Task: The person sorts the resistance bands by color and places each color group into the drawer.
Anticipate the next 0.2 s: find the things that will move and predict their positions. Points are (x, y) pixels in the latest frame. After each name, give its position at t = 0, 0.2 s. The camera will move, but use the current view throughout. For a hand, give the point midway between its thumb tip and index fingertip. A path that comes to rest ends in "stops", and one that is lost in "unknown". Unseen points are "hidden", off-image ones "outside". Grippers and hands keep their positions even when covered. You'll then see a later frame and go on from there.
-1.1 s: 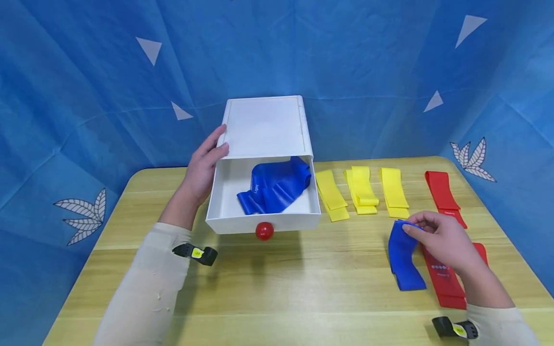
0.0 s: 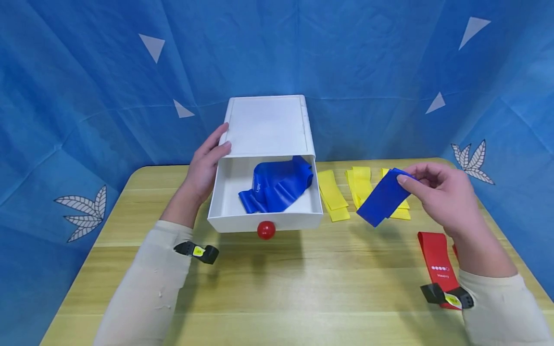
blue resistance band: (384, 197) (380, 180)
right hand: (403, 176) (402, 159)

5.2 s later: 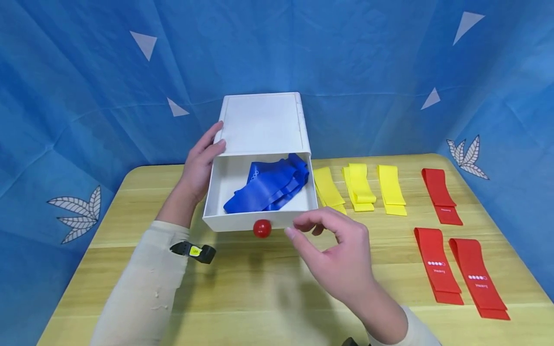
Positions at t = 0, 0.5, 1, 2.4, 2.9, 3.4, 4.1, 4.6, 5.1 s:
white drawer with red knob: (261, 201) (261, 201) (263, 201) (260, 189) (261, 182) (260, 175) (262, 166) stops
right hand: (293, 226) (274, 237) (267, 233) (264, 212) (263, 198) (264, 187) (265, 175) (264, 172) (269, 185)

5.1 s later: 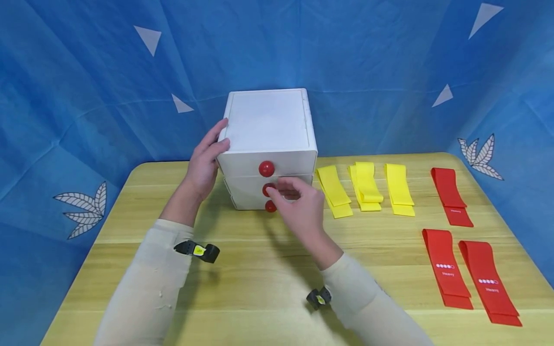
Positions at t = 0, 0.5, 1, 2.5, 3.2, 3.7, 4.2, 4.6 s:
white drawer with red knob: (267, 187) (267, 187) (267, 187) (267, 194) (267, 201) (267, 207) (266, 212) (267, 213)
right hand: (274, 184) (272, 192) (270, 192) (268, 207) (267, 222) (268, 234) (267, 242) (267, 245)

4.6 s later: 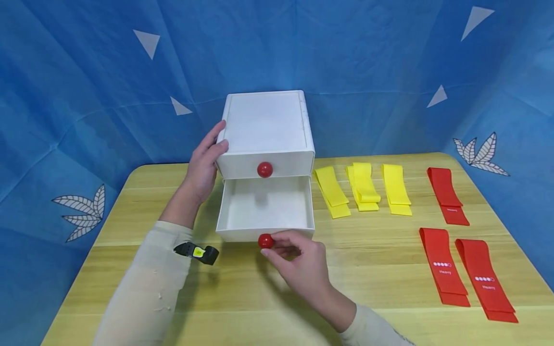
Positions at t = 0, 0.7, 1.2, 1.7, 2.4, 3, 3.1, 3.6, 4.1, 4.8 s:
right hand: (267, 244) (275, 261) (308, 265) (362, 249) (418, 233) (432, 228) (432, 228) (430, 230) (432, 233) (443, 231)

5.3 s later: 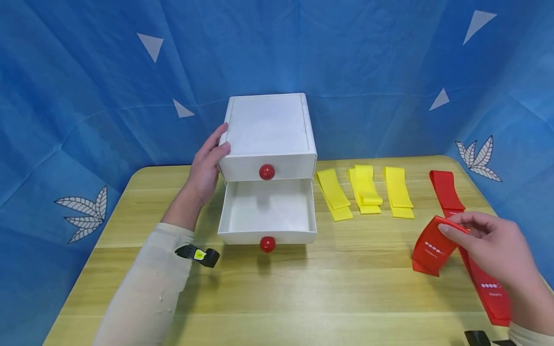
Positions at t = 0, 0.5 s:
red resistance band: (435, 247) (413, 216)
right hand: (443, 223) (428, 198)

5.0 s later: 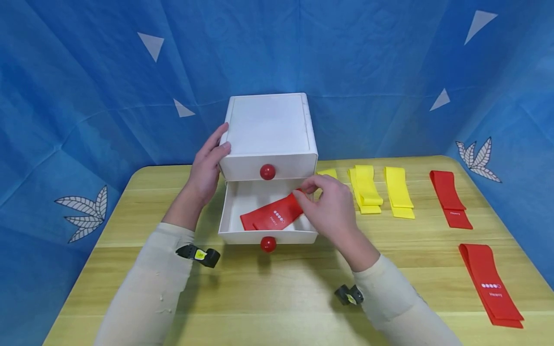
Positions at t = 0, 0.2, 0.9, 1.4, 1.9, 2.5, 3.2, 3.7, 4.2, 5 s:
red resistance band: (490, 284) (490, 284) (490, 284) (490, 284) (490, 284) (490, 284) (489, 285) (489, 286) (488, 282) (473, 251)
right hand: (301, 191) (309, 192) (365, 200) (405, 212) (436, 225) (462, 238) (471, 242) (479, 248) (491, 244) (491, 218)

